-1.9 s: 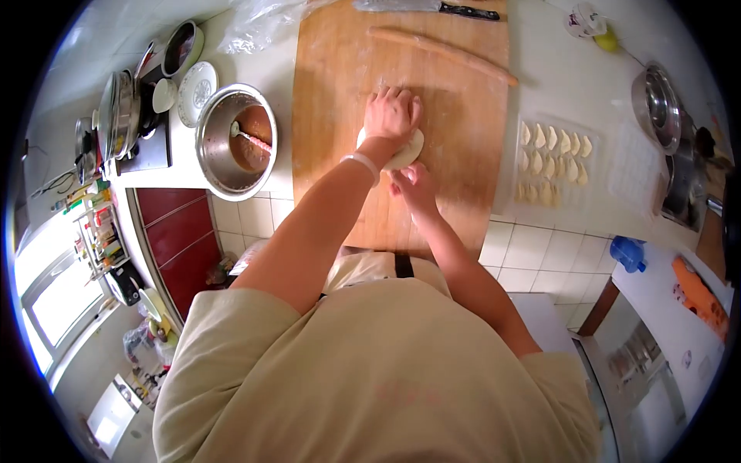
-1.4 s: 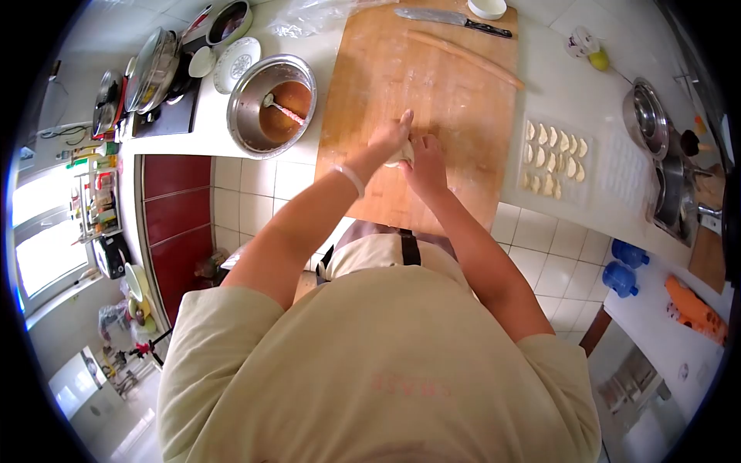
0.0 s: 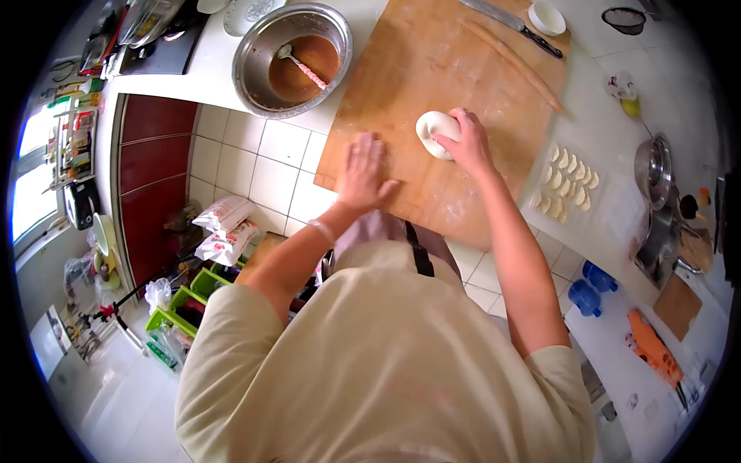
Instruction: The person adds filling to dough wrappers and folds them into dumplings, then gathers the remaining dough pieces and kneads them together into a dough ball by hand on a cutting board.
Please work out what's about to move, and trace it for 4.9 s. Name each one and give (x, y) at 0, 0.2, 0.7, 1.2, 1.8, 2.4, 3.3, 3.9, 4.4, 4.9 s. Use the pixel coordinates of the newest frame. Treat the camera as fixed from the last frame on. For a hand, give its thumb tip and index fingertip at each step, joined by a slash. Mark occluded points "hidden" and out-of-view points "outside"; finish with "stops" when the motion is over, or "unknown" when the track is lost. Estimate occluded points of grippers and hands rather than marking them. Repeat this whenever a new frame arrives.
white dough ball: (438, 134) (503, 140) (538, 199) (438, 126) (438, 150) (432, 153) (440, 128) (416, 144) (428, 129) (431, 110)
left hand: (396, 179)/(376, 141) (473, 164)/(467, 125) (481, 183)/(510, 164) (461, 68)/(465, 98) (435, 137)/(434, 135) (424, 149)/(424, 140) (469, 113)/(464, 111) (443, 86)/(437, 121) (454, 114)/(446, 115) (471, 82)/(456, 88)
right hand: (436, 137)/(450, 116) (506, 135)/(520, 134) (549, 194)/(552, 198) (450, 120)/(452, 117) (469, 76)/(496, 60) (450, 105)/(447, 112) (459, 157)/(458, 148) (421, 150)/(438, 136) (448, 146)/(461, 128) (430, 123)/(429, 122)

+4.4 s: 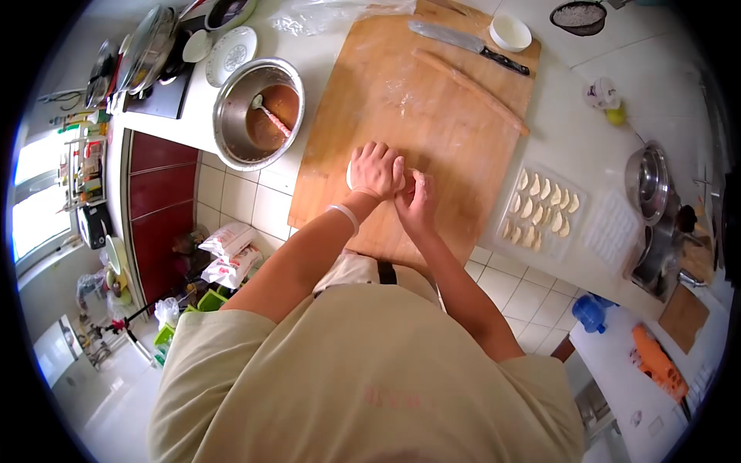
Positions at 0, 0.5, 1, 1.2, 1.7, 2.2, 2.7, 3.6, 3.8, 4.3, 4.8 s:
white dough ball: (376, 175) (381, 154) (378, 193) (391, 192) (392, 165) (364, 185) (383, 179) (369, 182) (376, 186) (389, 163) (391, 169)
left hand: (400, 158)/(394, 159) (416, 123)/(406, 129) (389, 169)/(385, 176) (403, 173)/(396, 173) (425, 137)/(417, 139) (377, 132)/(383, 161) (394, 157)/(389, 159) (381, 130)/(388, 160) (385, 160)/(382, 165) (415, 151)/(408, 148) (401, 118)/(405, 140)
right hand: (399, 188)/(410, 170) (382, 167)/(384, 164) (381, 196)/(386, 177) (403, 197)/(413, 178) (395, 189)/(398, 186) (366, 198)/(374, 176) (404, 191)/(410, 174) (371, 194)/(379, 168) (383, 190)/(390, 168) (404, 195)/(411, 185) (390, 172)/(403, 167)

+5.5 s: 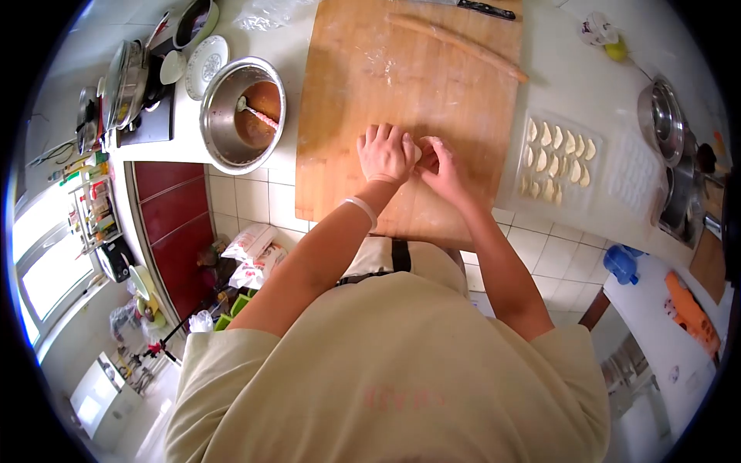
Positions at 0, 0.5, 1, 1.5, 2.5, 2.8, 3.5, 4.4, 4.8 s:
white dough ball: (398, 155) (398, 131) (395, 163) (411, 150) (409, 154) (407, 140) (406, 167) (385, 170) (408, 166)
left hand: (406, 136)/(401, 136) (430, 89)/(420, 92) (396, 129)/(392, 140) (415, 126)/(411, 125) (413, 135)/(411, 130) (416, 113)/(410, 111) (414, 141)/(410, 137) (383, 122)/(387, 143) (414, 148)/(412, 145)
right hand: (417, 167)/(422, 145) (393, 162)/(396, 155) (400, 171)/(403, 147) (428, 168)/(440, 156) (426, 173)/(436, 148) (412, 153)/(418, 145) (427, 165)/(431, 142) (389, 177)/(390, 154) (434, 171)/(434, 151)

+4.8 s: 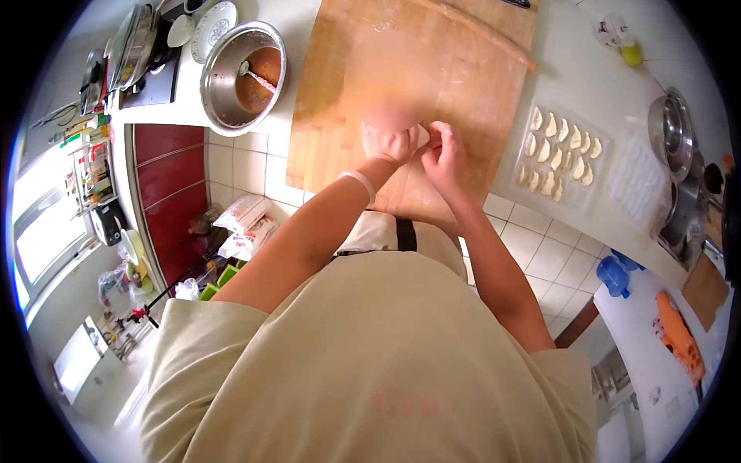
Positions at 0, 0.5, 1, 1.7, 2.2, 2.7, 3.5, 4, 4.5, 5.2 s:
white dough ball: (404, 139) (406, 116) (389, 140) (409, 113) (388, 141) (402, 114) (383, 132) (401, 106) (378, 120) (396, 108)
left hand: (411, 120)/(410, 117) (428, 81)/(420, 84) (394, 114)/(394, 127) (437, 80)/(430, 81) (398, 113)/(393, 118) (421, 85)/(414, 82) (396, 111)/(390, 111) (420, 82)/(415, 80) (384, 56)/(393, 91) (411, 75)/(405, 78)
right hand: (430, 146)/(432, 126) (405, 129)/(407, 129) (392, 149)/(396, 125) (412, 133)/(417, 129) (396, 143)/(404, 120) (418, 143)/(431, 125) (395, 136)/(398, 112) (421, 129)/(427, 122) (381, 134)/(396, 111) (414, 137)/(427, 125)

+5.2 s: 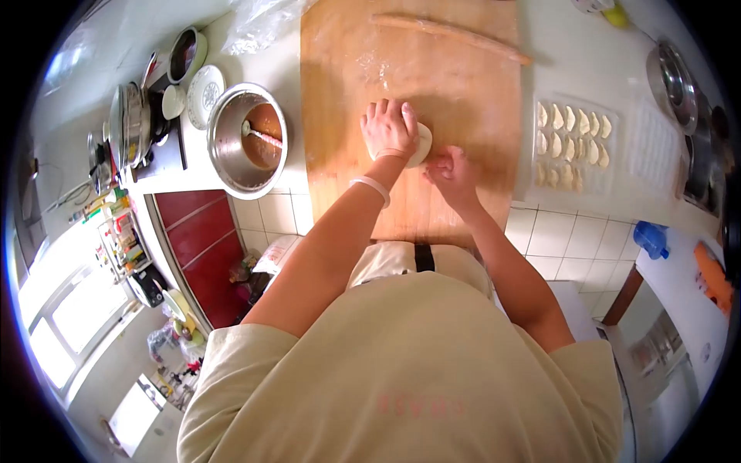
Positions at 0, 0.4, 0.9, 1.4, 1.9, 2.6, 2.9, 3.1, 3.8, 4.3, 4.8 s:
white dough ball: (402, 142) (401, 137) (402, 170) (405, 125) (381, 177) (397, 157) (392, 170) (378, 191) (403, 153) (387, 169) (392, 160)
left hand: (407, 106)/(403, 110) (387, 85)/(396, 102) (400, 151)/(399, 149) (422, 89)/(417, 90) (384, 123)/(386, 132) (415, 132)/(408, 132) (386, 141)/(396, 126) (380, 154)/(387, 151) (424, 122)/(410, 113) (381, 106)/(390, 129) (401, 139)/(395, 137)
right hand: (426, 167)/(436, 150) (396, 156)/(417, 141) (421, 170)/(410, 156) (431, 150)/(430, 146) (382, 186)/(395, 165) (402, 190)/(412, 177) (389, 171)/(402, 161) (377, 203)/(377, 180) (429, 181)/(432, 175) (389, 178)/(397, 158) (421, 167)/(423, 149)

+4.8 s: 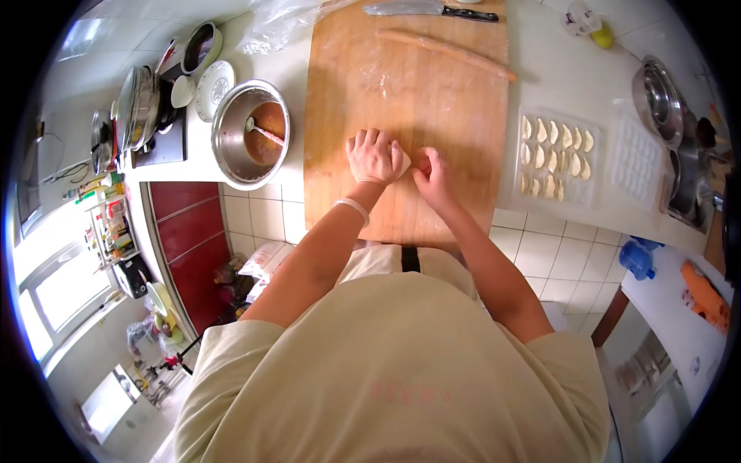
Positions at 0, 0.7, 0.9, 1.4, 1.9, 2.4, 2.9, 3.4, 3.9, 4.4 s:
white dough ball: (384, 161) (393, 148) (379, 167) (401, 156) (397, 140) (390, 168) (397, 146) (391, 155) (401, 162) (407, 141)
left hand: (394, 142)/(389, 140) (383, 101)/(394, 122) (385, 114)/(396, 137) (408, 136)/(401, 135) (399, 94)/(398, 102) (398, 140)/(395, 146) (411, 115)/(406, 114) (380, 96)/(402, 118) (408, 140)/(405, 136) (417, 96)/(416, 96)
right hand: (411, 170)/(414, 153) (386, 154)/(401, 142) (384, 177)/(387, 148) (417, 172)/(424, 158) (392, 148)/(405, 142) (396, 170)/(398, 146) (406, 168)/(411, 163) (389, 169)/(407, 152) (415, 149)/(415, 136) (425, 108)/(420, 111)

